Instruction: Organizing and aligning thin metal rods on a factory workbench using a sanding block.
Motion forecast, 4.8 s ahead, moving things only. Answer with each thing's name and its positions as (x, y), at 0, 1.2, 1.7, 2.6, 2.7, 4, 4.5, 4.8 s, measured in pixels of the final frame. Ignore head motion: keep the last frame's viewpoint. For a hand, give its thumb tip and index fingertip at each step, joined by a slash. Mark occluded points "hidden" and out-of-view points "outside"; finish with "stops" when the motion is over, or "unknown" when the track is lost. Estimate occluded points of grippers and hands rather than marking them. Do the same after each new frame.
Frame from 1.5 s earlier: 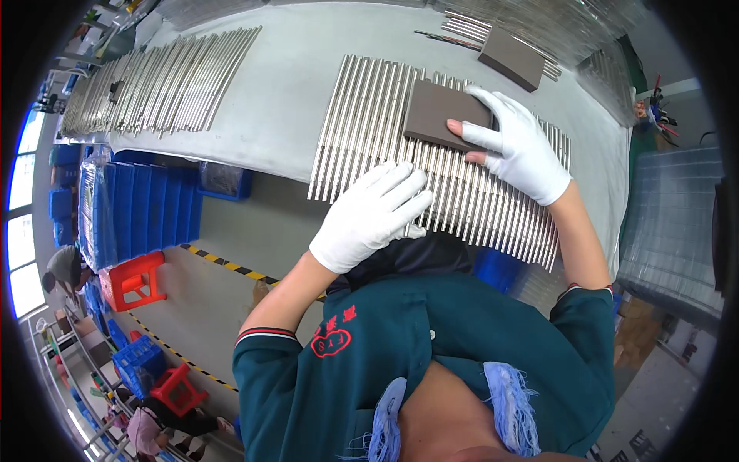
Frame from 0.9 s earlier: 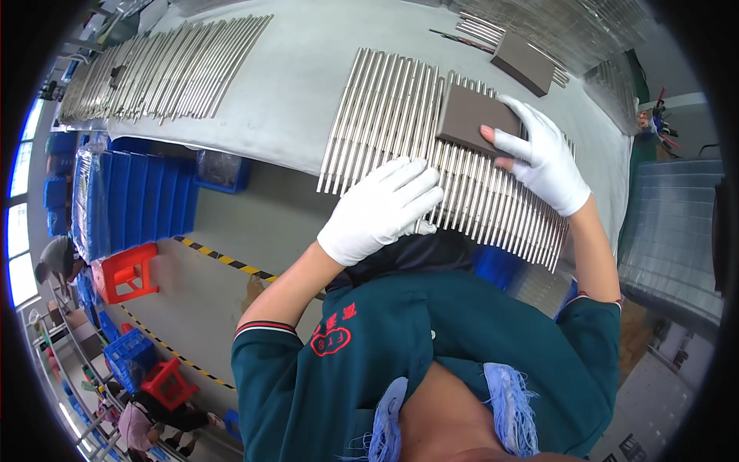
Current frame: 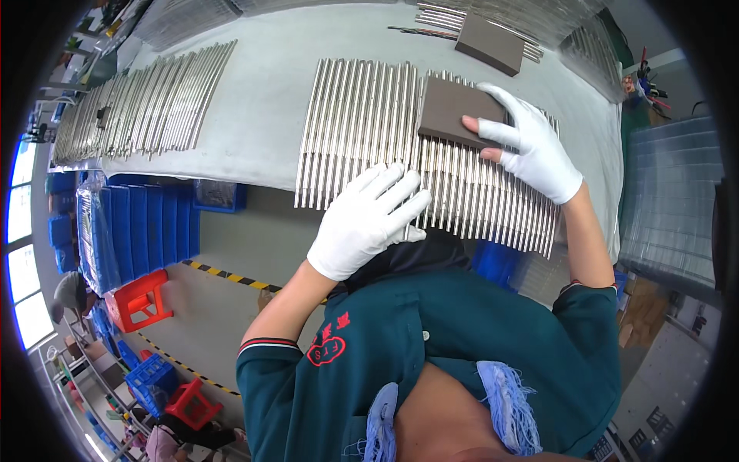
dark gray sanding block: (458, 112) (589, 51) (597, 56) (590, 55) (593, 55) (582, 50) (588, 53) (589, 53)
left hand: (413, 234)/(424, 192) (416, 238)/(421, 177) (370, 232)/(344, 147) (379, 236)/(369, 154) (369, 233)/(357, 153) (408, 242)/(390, 158) (393, 239)/(380, 160) (392, 236)/(373, 157)
right hand: (483, 151)/(463, 118) (577, 74)/(598, 60) (588, 75)/(604, 70) (584, 76)/(599, 72) (586, 78)/(601, 73) (570, 69)/(588, 63) (577, 72)/(596, 67) (577, 72)/(597, 68)

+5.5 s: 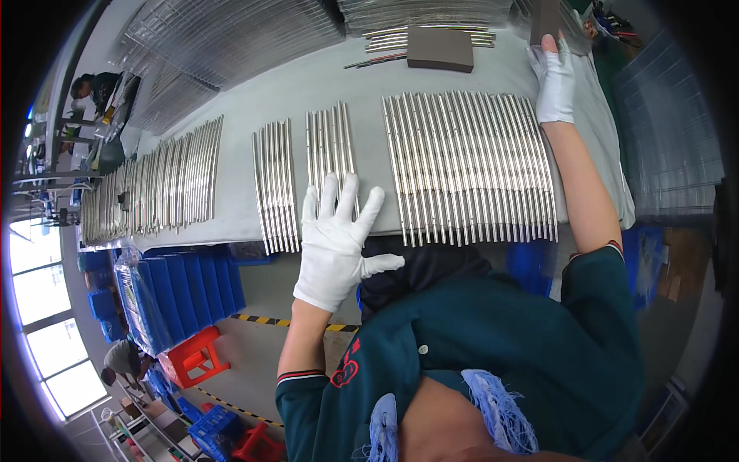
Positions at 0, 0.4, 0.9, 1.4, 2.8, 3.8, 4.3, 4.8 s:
row of thin metal rods: (421, 171) (426, 169) (407, 172) (421, 171) (409, 173) (383, 174) (401, 171) (408, 171)
left hand: (407, 262)/(376, 188) (457, 273)/(465, 201) (413, 268)/(408, 201) (458, 270)/(467, 203) (505, 269)/(530, 202) (286, 162)/(252, 155) (309, 153)/(278, 142) (324, 162)/(294, 145)
right hand: (547, 38)/(555, 34) (546, 37)/(548, 31) (552, 40)/(541, 36) (551, 39)/(543, 35) (547, 37)/(538, 32) (547, 37)/(539, 32) (546, 37)/(539, 33) (543, 41)/(545, 36)

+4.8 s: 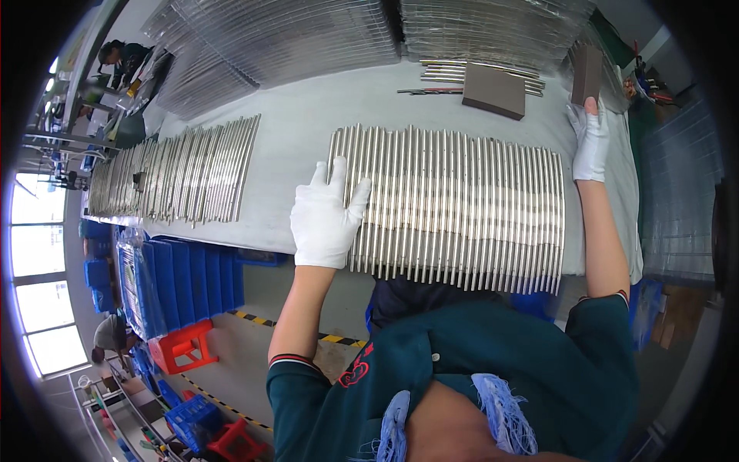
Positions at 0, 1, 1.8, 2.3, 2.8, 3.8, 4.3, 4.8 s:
dark gray sanding block: (587, 73) (585, 74) (582, 72) (582, 72) (585, 72) (591, 73) (591, 72) (605, 79)
left hand: (368, 184)/(338, 159) (388, 221)/(377, 180) (464, 269)/(454, 195) (406, 252)/(378, 188) (457, 272)/(446, 201) (468, 280)/(470, 210) (493, 284)/(496, 208) (485, 279)/(486, 209)
right hand: (590, 98)/(589, 90) (590, 100)/(587, 92) (584, 96)/(585, 88) (584, 96)/(586, 87) (588, 96)/(584, 87) (593, 95)/(580, 85) (593, 94)/(581, 85) (607, 97)/(591, 87)

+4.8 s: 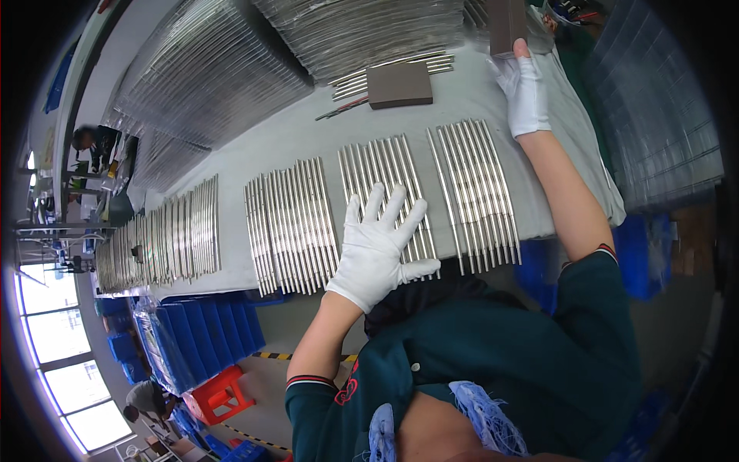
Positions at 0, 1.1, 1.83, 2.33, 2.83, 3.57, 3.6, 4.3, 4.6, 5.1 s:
dark gray sanding block: (507, 23) (459, 51) (466, 68) stops
row of thin metal rods: (383, 208) (358, 211) (358, 216) (371, 213) (364, 215) (357, 216) (358, 216) (356, 214) (355, 218) (348, 214)
left hand: (442, 268)/(424, 201) (437, 294)/(413, 230) (241, 224)/(228, 210) (244, 217)/(241, 203) (247, 217)/(242, 203) (255, 216)/(252, 200) (255, 215)/(251, 200) (257, 214)/(247, 200) (253, 216)/(245, 202) (218, 227)/(216, 209)
right hand: (517, 41)/(504, 38) (470, 75)/(484, 36) (367, 210)/(337, 169) (411, 201)/(380, 154) (381, 214)/(349, 169) (325, 222)/(291, 195) (329, 220)/(295, 193) (292, 223)/(262, 197) (314, 217)/(283, 193) (266, 242)/(244, 221)

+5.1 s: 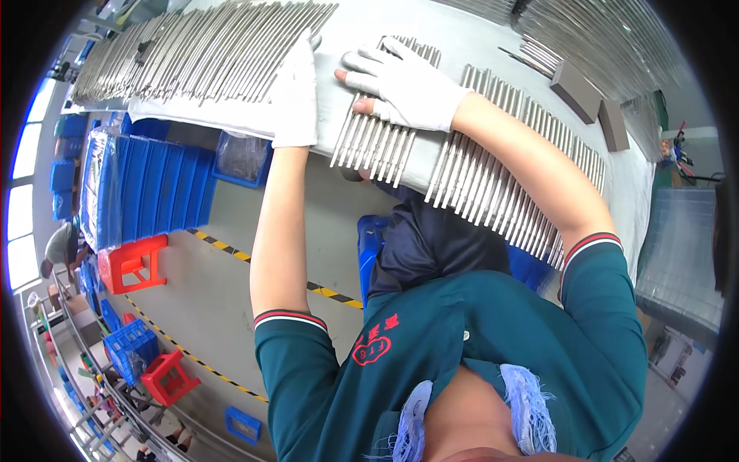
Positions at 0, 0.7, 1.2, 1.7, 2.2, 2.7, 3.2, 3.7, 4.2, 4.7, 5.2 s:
dark gray sanding block: (576, 91) (577, 90) (573, 77) (584, 187) (592, 189) (589, 213) (597, 238) (602, 235) (588, 236) (612, 239) (575, 239)
row of thin metal rods: (468, 144) (505, 163) stops
single thin metal rod: hidden hidden hidden hidden hidden hidden (588, 227) (588, 227) (588, 227) (587, 234) (602, 205)
left hand: (304, 54)/(304, 38) (298, 45)/(306, 39) (444, 249)/(448, 264) (547, 247)/(535, 256) (551, 254)/(539, 258) (551, 265)/(541, 277) (557, 276)/(543, 295) (560, 270)/(547, 295) (553, 269)/(543, 298) (552, 261)/(547, 287) (557, 283)/(540, 295)
right hand: (359, 107)/(342, 69) (577, 109)/(598, 76) (571, 106)/(583, 66) (568, 199)/(588, 153) (574, 215)/(601, 172) (575, 245)/(601, 196) (581, 275)/(587, 225) (589, 273)/(598, 227) (573, 277)/(576, 230) (597, 277)/(611, 230) (569, 287)/(575, 238)

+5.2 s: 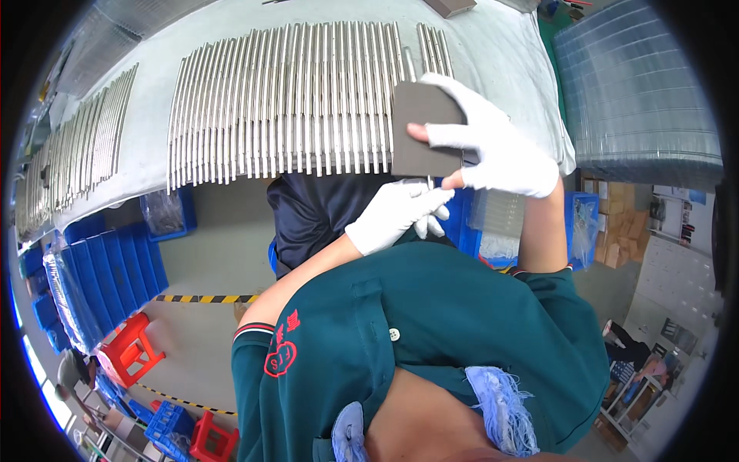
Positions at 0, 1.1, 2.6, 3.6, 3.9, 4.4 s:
dark gray sanding block: (428, 129) (474, 127) (410, 137) (412, 130) (425, 124) hidden
single thin metal rod: (410, 67) (419, 124) (403, 71) (401, 64) (401, 62) (421, 115)
right hand: (456, 189)/(428, 128) (487, 186)/(459, 127) (443, 192)/(411, 135) (440, 190)/(413, 135) (452, 186)/(427, 129) unknown

